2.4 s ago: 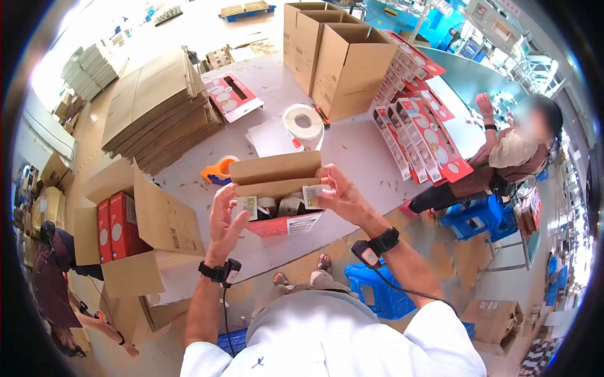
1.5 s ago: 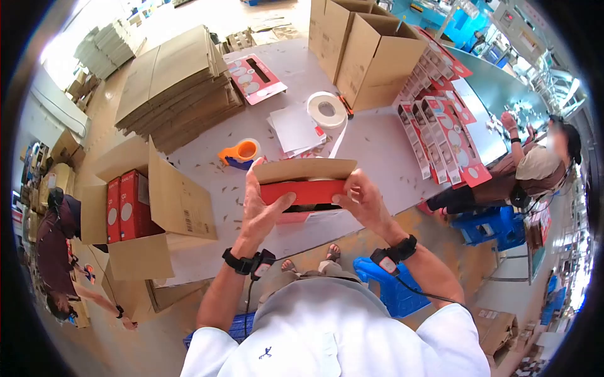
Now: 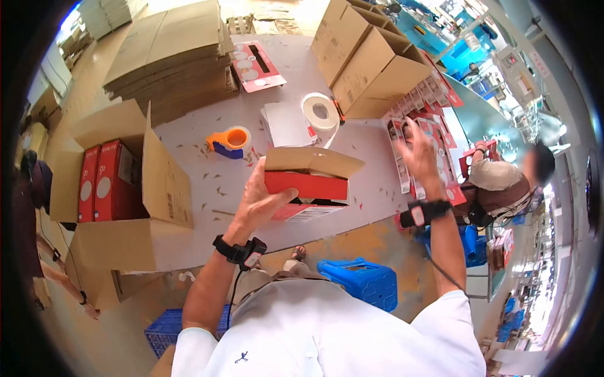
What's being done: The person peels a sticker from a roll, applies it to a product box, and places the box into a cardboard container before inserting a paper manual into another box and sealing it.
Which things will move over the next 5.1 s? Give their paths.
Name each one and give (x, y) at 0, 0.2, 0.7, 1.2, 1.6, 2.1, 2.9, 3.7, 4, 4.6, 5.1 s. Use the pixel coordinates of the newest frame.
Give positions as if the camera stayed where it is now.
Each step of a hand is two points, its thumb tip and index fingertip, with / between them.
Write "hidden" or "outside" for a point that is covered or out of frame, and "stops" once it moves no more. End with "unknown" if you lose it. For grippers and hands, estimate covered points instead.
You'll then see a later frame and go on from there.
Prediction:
left hand: (295, 191)/(288, 162) (296, 190)/(288, 159) (297, 191)/(289, 158) (297, 191)/(291, 160) (294, 191)/(289, 161) (291, 191)/(286, 164) (297, 200)/(289, 180) (288, 204)/(286, 174) (284, 200)/(284, 174) (285, 207)/(287, 185) (303, 212)/(297, 185)
right hand: (390, 151)/(402, 131) (357, 187)/(366, 164) (318, 195)/(323, 167) (324, 193)/(330, 164) (327, 196)/(330, 166) (327, 197)/(332, 174) (330, 200)/(329, 189) (331, 207)/(333, 182) (329, 205)/(331, 182) (328, 210)/(327, 192) (314, 211)/(321, 207)

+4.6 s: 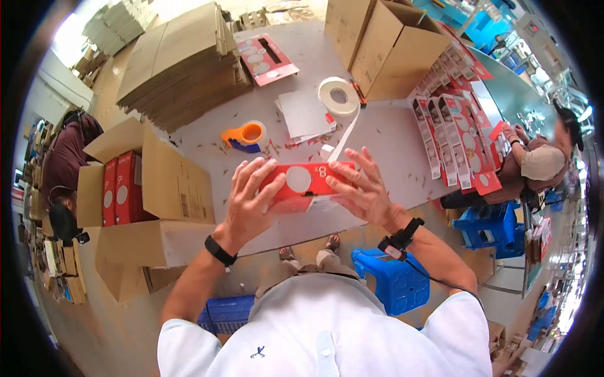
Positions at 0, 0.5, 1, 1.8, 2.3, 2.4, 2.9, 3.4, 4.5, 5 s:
red Xanlite product box: (304, 183) (309, 183) (310, 182) (314, 181) (306, 185) (277, 183) (231, 206) (231, 198) (231, 209) (231, 209)
white backing strip of sticker roll: (342, 143) (342, 143) (342, 143) (342, 143) (342, 143) (342, 143) (342, 143) (342, 143) (340, 154) (358, 151)
left hand: (286, 203)/(283, 180) (305, 207)/(292, 179) (301, 207)/(291, 179) (304, 201)/(292, 182) (278, 213)/(268, 188) (254, 214)/(241, 190) (233, 219)/(222, 195) (220, 205)/(210, 178) (334, 174)/(331, 171) (346, 160)/(356, 170)
right hand: (335, 203)/(328, 184) (312, 207)/(319, 202) (310, 199)/(317, 195) (318, 202)/(312, 199) (293, 206)/(276, 180) (264, 200)/(242, 181) (245, 215)/(225, 202) (346, 198)/(345, 193) (346, 163)/(345, 168) (357, 151)/(354, 157)

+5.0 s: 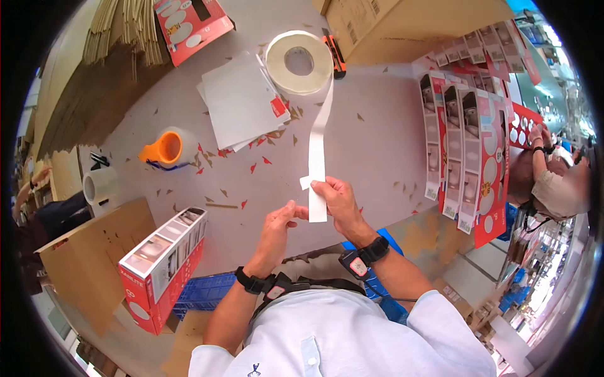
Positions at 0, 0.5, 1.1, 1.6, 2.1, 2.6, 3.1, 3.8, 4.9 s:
white backing strip of sticker roll: (317, 174) (321, 174) (306, 169) (296, 170) (296, 178) (303, 183) (306, 175) (306, 169) (290, 178)
left hand: (292, 203)/(309, 213) (314, 218)/(318, 214) (310, 210)/(310, 208) (310, 215)/(306, 210) (302, 219)/(302, 217) (302, 220)/(304, 217) (304, 213)/(304, 199) (303, 215)/(282, 188) (277, 214)/(278, 212)
right hand: (314, 181)/(309, 188) (318, 179)/(314, 188) (321, 206)/(318, 201) (320, 209)/(319, 206) (340, 180)/(344, 182) (316, 176)/(317, 180) (316, 185)/(316, 188) (313, 192)/(312, 195) (319, 200)/(319, 197)

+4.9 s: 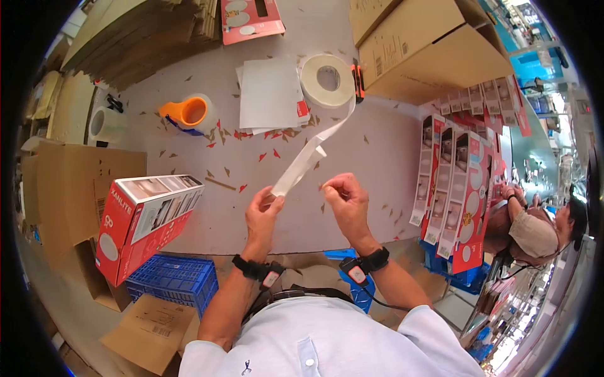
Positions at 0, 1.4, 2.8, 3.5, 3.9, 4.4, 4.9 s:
red Xanlite product box: (146, 226) (146, 226) (147, 200) (145, 202) (144, 199) (146, 204) (151, 205)
small clear sticker: (322, 188) (215, 265) (128, 253) hidden hidden hidden hidden
left hand: (278, 198)/(279, 197) (168, 292)/(160, 288) (122, 260)/(111, 253) (123, 259)/(107, 257) (118, 262)/(94, 253) (118, 263)/(92, 249) (120, 250)/(96, 222)
right hand: (324, 190)/(325, 187) (211, 267)/(218, 265) (131, 251)/(130, 250) (144, 252)/(155, 235) (107, 242)/(118, 172) (114, 241)/(100, 183) (123, 218)/(119, 177)

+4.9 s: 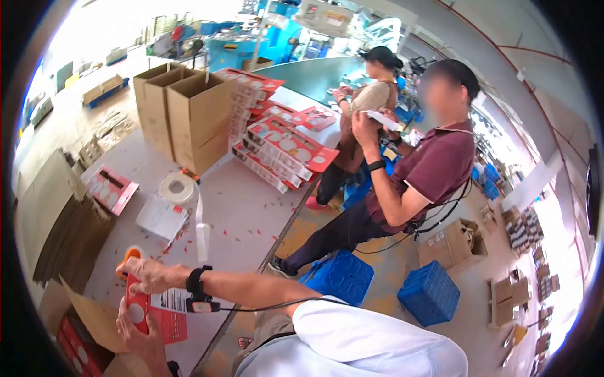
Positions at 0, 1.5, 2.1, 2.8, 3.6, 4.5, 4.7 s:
red Xanlite product box: (151, 306) (162, 303) (150, 298) (147, 290) (57, 170) hidden hidden
left hand: (146, 317)/(121, 298) (152, 302)/(136, 289) (155, 311)/(130, 287) (154, 306)/(126, 299) unknown
right hand: (135, 292)/(121, 271) (243, 293)/(232, 280) (225, 301)/(214, 287) (147, 294)/(115, 275) (79, 107)/(63, 76) unknown

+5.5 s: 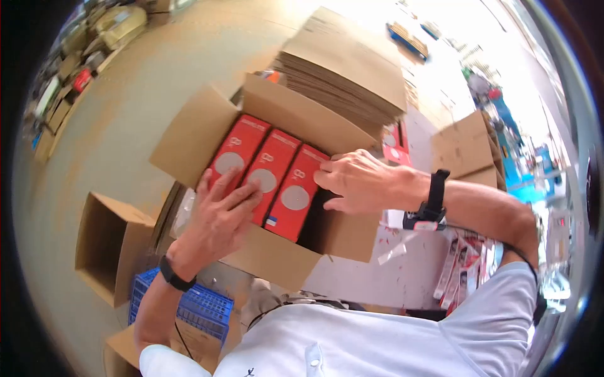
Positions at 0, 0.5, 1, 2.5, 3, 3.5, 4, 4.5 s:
red Xanlite product box: (297, 192) (295, 169) (273, 195) hidden hidden hidden hidden hidden
left hand: (244, 215)/(255, 195) (273, 216)/(280, 193) unknown
right hand: (328, 210)/(325, 189) (319, 253)/(324, 232) unknown

